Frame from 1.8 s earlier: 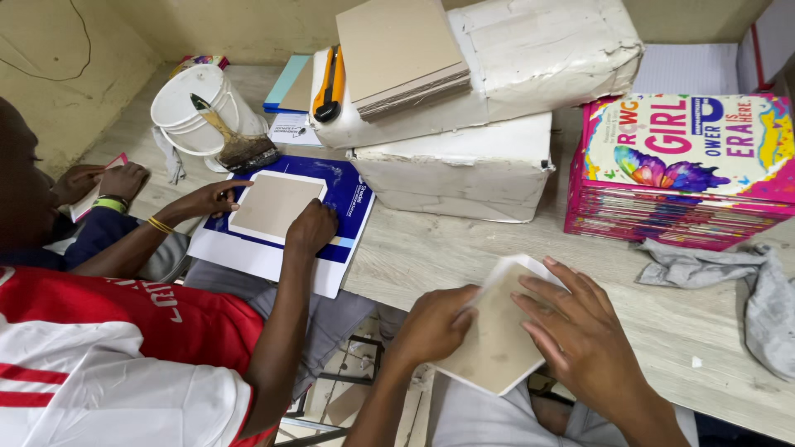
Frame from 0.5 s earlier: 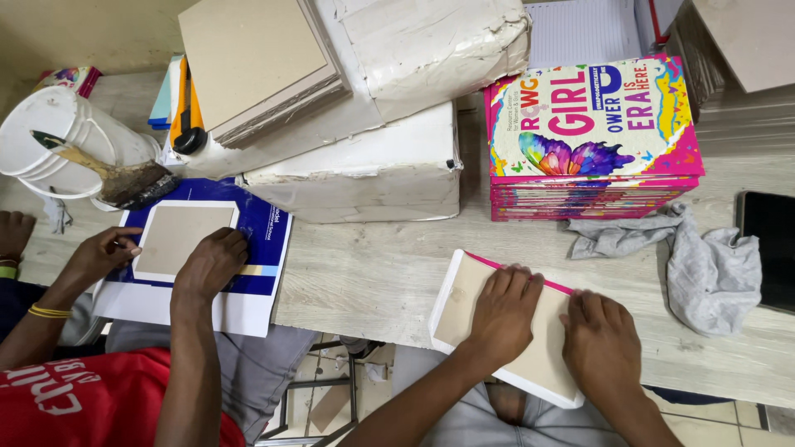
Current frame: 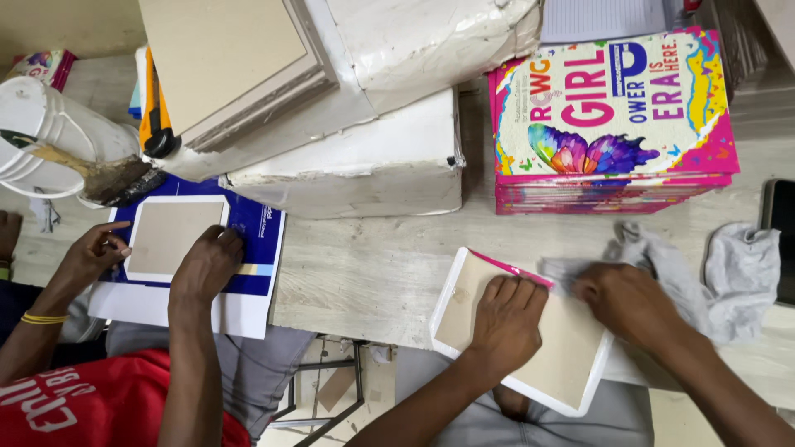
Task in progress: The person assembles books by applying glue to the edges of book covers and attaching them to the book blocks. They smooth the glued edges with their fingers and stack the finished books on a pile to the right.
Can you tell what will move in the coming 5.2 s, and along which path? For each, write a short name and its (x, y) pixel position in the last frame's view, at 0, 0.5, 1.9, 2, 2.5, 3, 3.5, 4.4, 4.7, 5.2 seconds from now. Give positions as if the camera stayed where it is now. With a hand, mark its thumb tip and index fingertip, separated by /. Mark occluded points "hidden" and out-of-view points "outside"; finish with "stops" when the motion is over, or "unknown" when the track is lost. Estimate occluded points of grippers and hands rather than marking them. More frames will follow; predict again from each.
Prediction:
pink-edged cardboard book cover: (527, 330) (524, 333) (518, 331) (519, 331) (520, 334) (525, 336) (520, 332) (543, 340) (539, 306) (519, 322)
grey cloth rag: (686, 279) (703, 291) (612, 267) (605, 261) (621, 288) (695, 295) (734, 276) (732, 294) stops
left hand: (524, 312)/(539, 298) (535, 311)/(539, 268) (521, 307)/(489, 282) (518, 305)/(491, 284) (516, 309)/(500, 302) (508, 306)/(496, 304) (470, 375)/(470, 377) (499, 313)/(507, 298) (487, 256)/(490, 240) (542, 316)/(560, 282)
right hand: (592, 291)/(593, 307) (631, 317)/(633, 330) (481, 253)/(489, 267) (476, 262)/(472, 263) (496, 255)/(484, 268) (601, 300)/(611, 314) (654, 271)/(682, 244) (568, 307)/(567, 290) (580, 291)/(580, 251) (580, 337)/(586, 315)

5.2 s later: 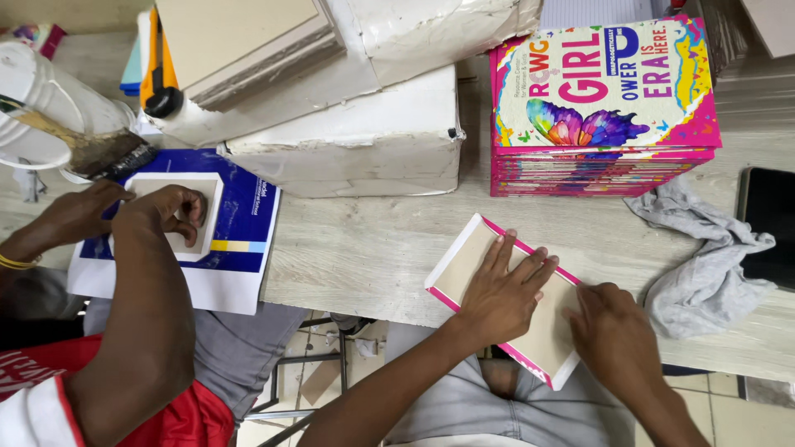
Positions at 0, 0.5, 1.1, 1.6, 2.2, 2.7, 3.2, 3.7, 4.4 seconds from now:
pink-edged cardboard book cover: (515, 302) (519, 307) (519, 306) (518, 309) (517, 309) (521, 313) (521, 313) (519, 316) (538, 314)
grey cloth rag: (708, 263) (610, 209) (613, 208) (619, 225) (612, 225) (591, 208) (636, 221) (689, 235) (714, 248)
left hand: (538, 293)/(555, 259) (539, 301)/(550, 273) (541, 285)/(537, 270) (528, 290)/(538, 274) (533, 296)/(511, 254) (536, 299)/(511, 256) (539, 296)/(531, 254) (530, 294)/(514, 258) (533, 363)/(513, 385)
right hand: (574, 315)/(580, 293) (545, 258)/(535, 253) (562, 280)/(555, 283) (566, 282)/(549, 282) (551, 280)/(535, 273) (519, 254)/(514, 262) (574, 291)/(557, 301) (647, 331)/(640, 344) (528, 233)/(512, 240)

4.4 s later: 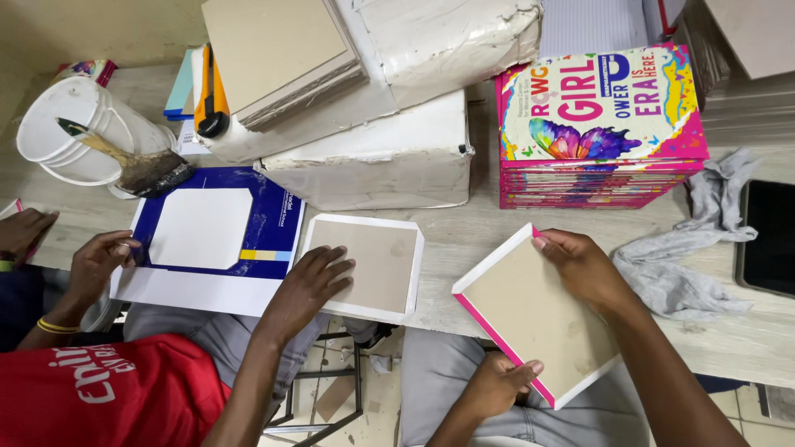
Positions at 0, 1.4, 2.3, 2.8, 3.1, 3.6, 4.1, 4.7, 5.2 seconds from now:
pink-edged cardboard book cover: (545, 317) (593, 397) (536, 349) (531, 395) (520, 405) (501, 345) (513, 358) (537, 318) (528, 319)
left hand: (541, 365)/(521, 386) (543, 321)/(533, 338) (487, 329)/(496, 330) (537, 355)/(544, 356) (516, 339)/(532, 337) (453, 269)/(451, 300) (479, 254)/(451, 277) (506, 263)/(508, 237) (538, 281)/(548, 244)
right hand: (535, 239)/(520, 246) (555, 337)/(551, 351) (564, 331)/(552, 265) (549, 355)/(558, 358) (544, 360)/(528, 341) (604, 291)/(557, 306) (587, 295)/(578, 313) (580, 275)/(582, 255) (546, 288)/(570, 266)

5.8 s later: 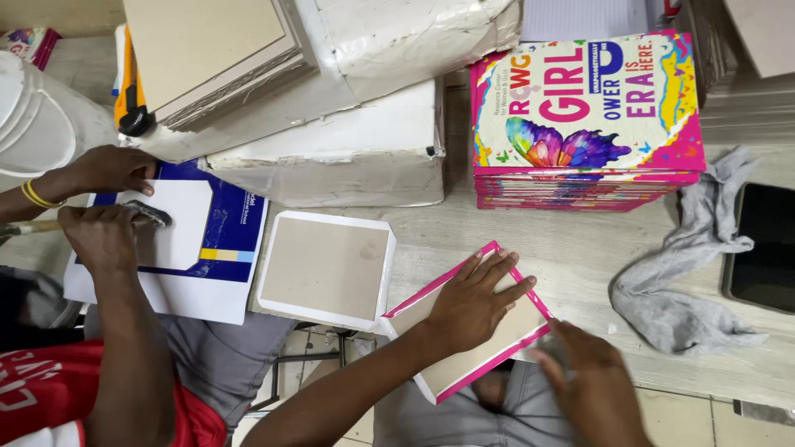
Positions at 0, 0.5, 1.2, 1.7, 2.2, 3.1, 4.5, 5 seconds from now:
pink-edged cardboard book cover: (470, 323) (467, 327) (458, 323) (460, 324) (465, 328) (477, 328) outside outside
grey cloth rag: (677, 267) (567, 241) (600, 258) (588, 263) (630, 267) stops
left hand: (513, 302)/(532, 281) (495, 304)/(503, 297) (483, 315)/(501, 290) (482, 307)/(499, 295) (427, 319)/(444, 301) (429, 365)/(425, 341) (547, 400)/(517, 413) (513, 414)/(503, 428)
right hand: (532, 356)/(549, 320) (515, 273)/(514, 277) (553, 329)/(558, 336) (558, 333)/(563, 339) (680, 308)/(669, 294) (571, 323)/(586, 370) (557, 377)/(544, 375) (542, 408)/(529, 407)

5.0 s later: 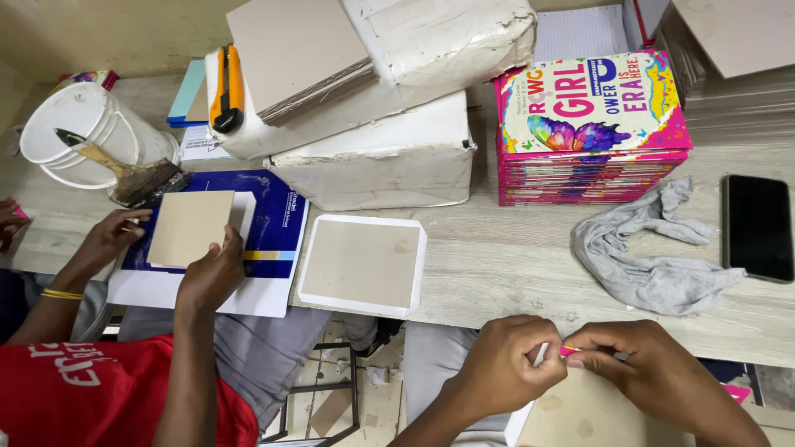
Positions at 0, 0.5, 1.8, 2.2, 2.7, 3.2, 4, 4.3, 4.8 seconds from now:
pink-edged cardboard book cover: (602, 410) (603, 405) (530, 385) (530, 397) (515, 398) (496, 358) (514, 311) (507, 318) (504, 317)
left hand: (549, 349)/(541, 359) (549, 341)/(543, 353) (531, 354)/(519, 367) (536, 356)/(526, 369) (526, 344)/(499, 362) (455, 305)/(455, 319) (490, 269)/(497, 234) (528, 279)/(505, 240) (520, 289)/(529, 260)
right hand: (571, 358)/(558, 362) (560, 349)/(555, 360) (535, 347)/(534, 355) (554, 355)/(552, 364) (538, 353)/(532, 347) (578, 312)/(548, 322) (565, 251)/(561, 250) (531, 289)/(554, 260) (536, 301)/(541, 282)

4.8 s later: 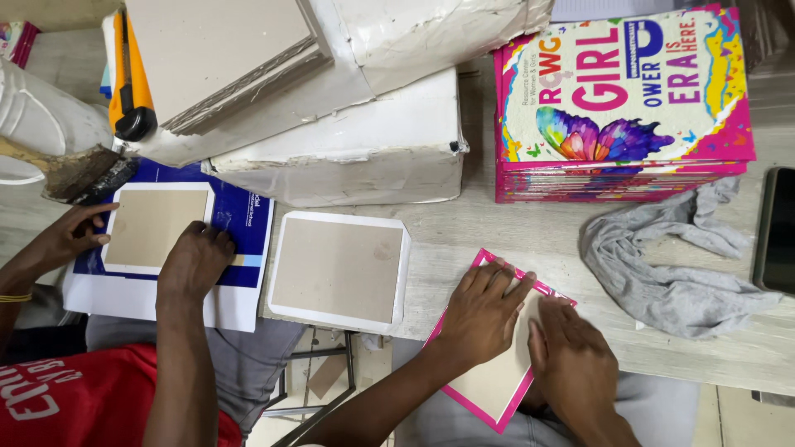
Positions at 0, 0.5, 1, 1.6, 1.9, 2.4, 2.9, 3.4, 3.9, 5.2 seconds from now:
pink-edged cardboard book cover: (499, 340) (494, 342) (488, 341) (488, 338) (497, 344) (493, 342) (511, 315) (513, 315) (499, 322) (640, 262)
grey cloth rag: (658, 267) (570, 234) (550, 234) (574, 238) (672, 258) (683, 288) (683, 288) (683, 288) (683, 288) hidden
left hand: (518, 308)/(530, 276) (503, 313)/(524, 287) (496, 308)/(504, 305) (490, 302)/(500, 303) (477, 305)/(498, 278) (410, 360)/(434, 367) (410, 327)/(446, 315) (402, 328)/(458, 305) (388, 289)/(393, 331) (354, 354)/(349, 344)
right hand: (536, 321)/(543, 299) (530, 273)/(531, 282) (509, 276)/(514, 280) (528, 282)/(531, 278) (639, 297)/(634, 290) (514, 275)/(510, 259) (613, 277)/(595, 307) (590, 310)/(564, 277) (596, 322)/(605, 389) (652, 317)/(622, 357)

